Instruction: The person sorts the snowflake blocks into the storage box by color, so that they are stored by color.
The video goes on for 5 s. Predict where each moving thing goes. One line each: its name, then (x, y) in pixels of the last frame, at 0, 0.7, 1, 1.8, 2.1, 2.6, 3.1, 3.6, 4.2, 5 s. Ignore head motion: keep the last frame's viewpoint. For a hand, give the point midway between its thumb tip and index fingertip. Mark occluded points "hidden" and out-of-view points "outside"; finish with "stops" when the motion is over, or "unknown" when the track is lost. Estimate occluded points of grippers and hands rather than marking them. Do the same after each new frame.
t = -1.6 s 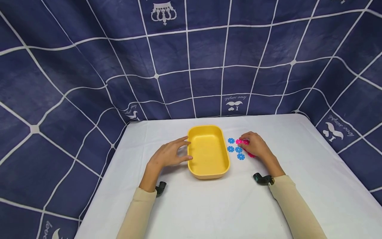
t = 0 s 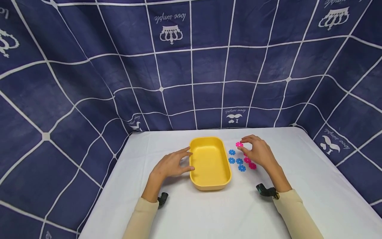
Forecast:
pink snowflake block: (239, 144) (228, 144) (219, 146) (205, 151) (203, 154) (202, 156) (200, 156) (201, 164) (200, 167) (200, 175)
right hand: (240, 146) (228, 146) (219, 147) (203, 152) (201, 156) (201, 158) (199, 159) (200, 166) (198, 169) (198, 177)

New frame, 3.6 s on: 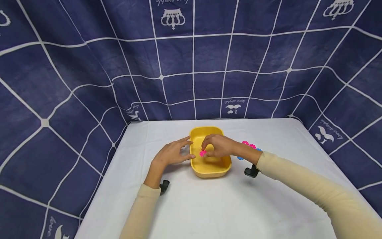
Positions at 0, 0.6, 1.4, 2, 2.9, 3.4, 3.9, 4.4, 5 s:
pink snowflake block: (202, 153) (201, 157) (201, 164) stops
right hand: (201, 156) (199, 158) (199, 167) (199, 168) (198, 154) (197, 149) (213, 141) (228, 136) (237, 135)

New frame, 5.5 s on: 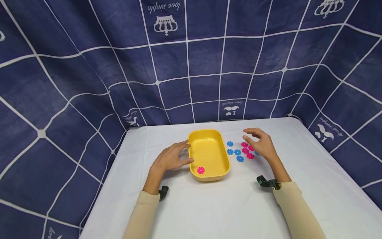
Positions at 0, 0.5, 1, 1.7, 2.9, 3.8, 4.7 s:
pink snowflake block: (251, 148) (251, 148) (251, 148) (251, 148) (252, 147) (252, 146) (253, 137)
right hand: (244, 134) (254, 133) (256, 136) (254, 142) (253, 148) (253, 148) (255, 139)

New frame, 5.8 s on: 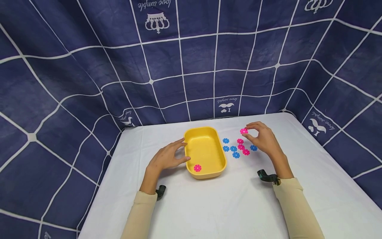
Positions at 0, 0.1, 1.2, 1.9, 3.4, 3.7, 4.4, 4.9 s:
pink snowflake block: (244, 131) (242, 131) (219, 137) (201, 144) (194, 150) (193, 149) (194, 151) (194, 156)
right hand: (245, 133) (244, 132) (218, 138) (200, 145) (192, 151) (192, 151) (193, 154) (191, 158)

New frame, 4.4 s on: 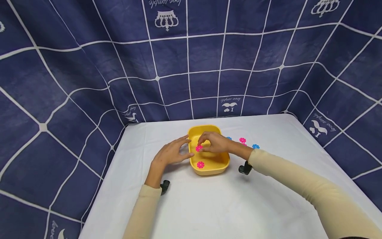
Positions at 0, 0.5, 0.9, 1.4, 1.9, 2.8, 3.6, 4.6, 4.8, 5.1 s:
pink snowflake block: (199, 148) (198, 153) (198, 154) (199, 156) stops
right hand: (197, 151) (196, 154) (196, 156) (197, 157) (197, 158) (198, 158) (198, 144) (208, 134) (215, 132) (226, 130)

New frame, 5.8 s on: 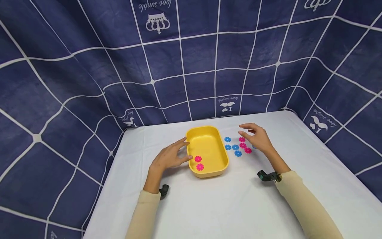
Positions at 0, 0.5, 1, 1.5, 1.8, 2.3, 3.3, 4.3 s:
right hand: (239, 129) (247, 129) (251, 130) (252, 132) (252, 133) (248, 142) (247, 151) (248, 151)

